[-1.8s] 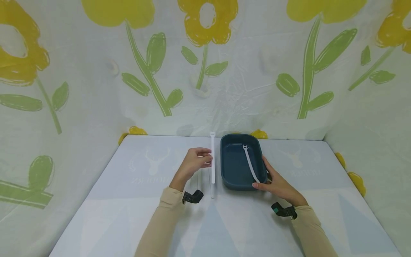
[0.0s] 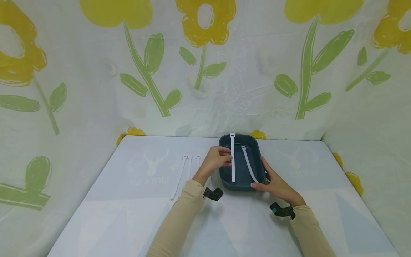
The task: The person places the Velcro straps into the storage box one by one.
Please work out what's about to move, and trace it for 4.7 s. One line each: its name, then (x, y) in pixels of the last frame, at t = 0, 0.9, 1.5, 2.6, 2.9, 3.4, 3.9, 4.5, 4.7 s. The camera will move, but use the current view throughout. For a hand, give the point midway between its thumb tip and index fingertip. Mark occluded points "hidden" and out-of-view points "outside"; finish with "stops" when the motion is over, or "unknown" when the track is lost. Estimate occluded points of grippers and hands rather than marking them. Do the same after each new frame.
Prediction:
white Velcro strap: (232, 157) (239, 158) (240, 158) (240, 161) (240, 162) stops
left hand: (231, 156) (236, 156) (237, 156) (236, 158) (237, 159) (237, 161) (239, 162) (240, 159) (239, 157)

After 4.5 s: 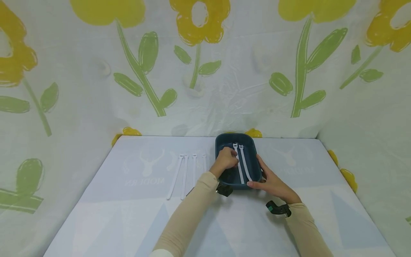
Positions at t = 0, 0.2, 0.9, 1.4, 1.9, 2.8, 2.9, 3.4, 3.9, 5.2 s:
left hand: (236, 158) (236, 156) (221, 147) (204, 148) (189, 151) (172, 154) (171, 154) (170, 159) (170, 163) (171, 173)

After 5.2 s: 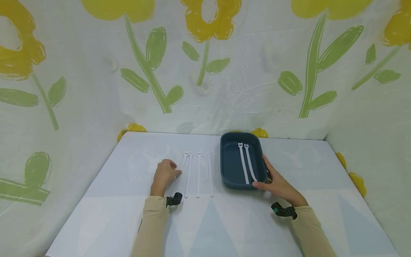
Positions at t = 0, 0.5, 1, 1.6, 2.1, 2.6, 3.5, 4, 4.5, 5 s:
white Velcro strap: (180, 174) (180, 174) (175, 174) (175, 174) (174, 173) (175, 170) (179, 168) (182, 166) (186, 163) (190, 158)
left hand: (176, 171) (175, 173) (170, 173) (170, 173) (171, 171) (173, 167) (176, 165) (179, 164) (183, 161) (187, 157)

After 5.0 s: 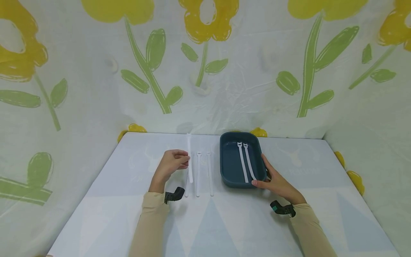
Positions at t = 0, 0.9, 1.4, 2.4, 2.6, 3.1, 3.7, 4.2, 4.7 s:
white Velcro strap: (189, 158) (202, 153) (209, 151) (219, 151) (221, 151) (226, 151) (231, 151) (234, 153) (237, 155)
left hand: (187, 157) (199, 152) (207, 149) (217, 149) (219, 149) (224, 148) (230, 149) (232, 151) (235, 152)

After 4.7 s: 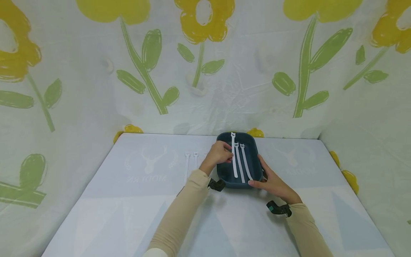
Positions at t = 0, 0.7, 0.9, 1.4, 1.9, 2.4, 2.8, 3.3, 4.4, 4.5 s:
white Velcro strap: (233, 155) (234, 157) (235, 157) (235, 159) (235, 161) stops
left hand: (231, 153) (231, 155) (232, 155) (231, 157) (231, 159) (233, 163) (233, 157) (226, 149) (190, 149) (189, 149)

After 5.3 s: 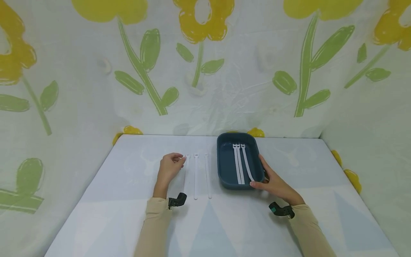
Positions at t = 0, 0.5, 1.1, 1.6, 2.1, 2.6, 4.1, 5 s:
left hand: (183, 158) (185, 164) (186, 168) (183, 171) (180, 172) (179, 173) (181, 166) (185, 166)

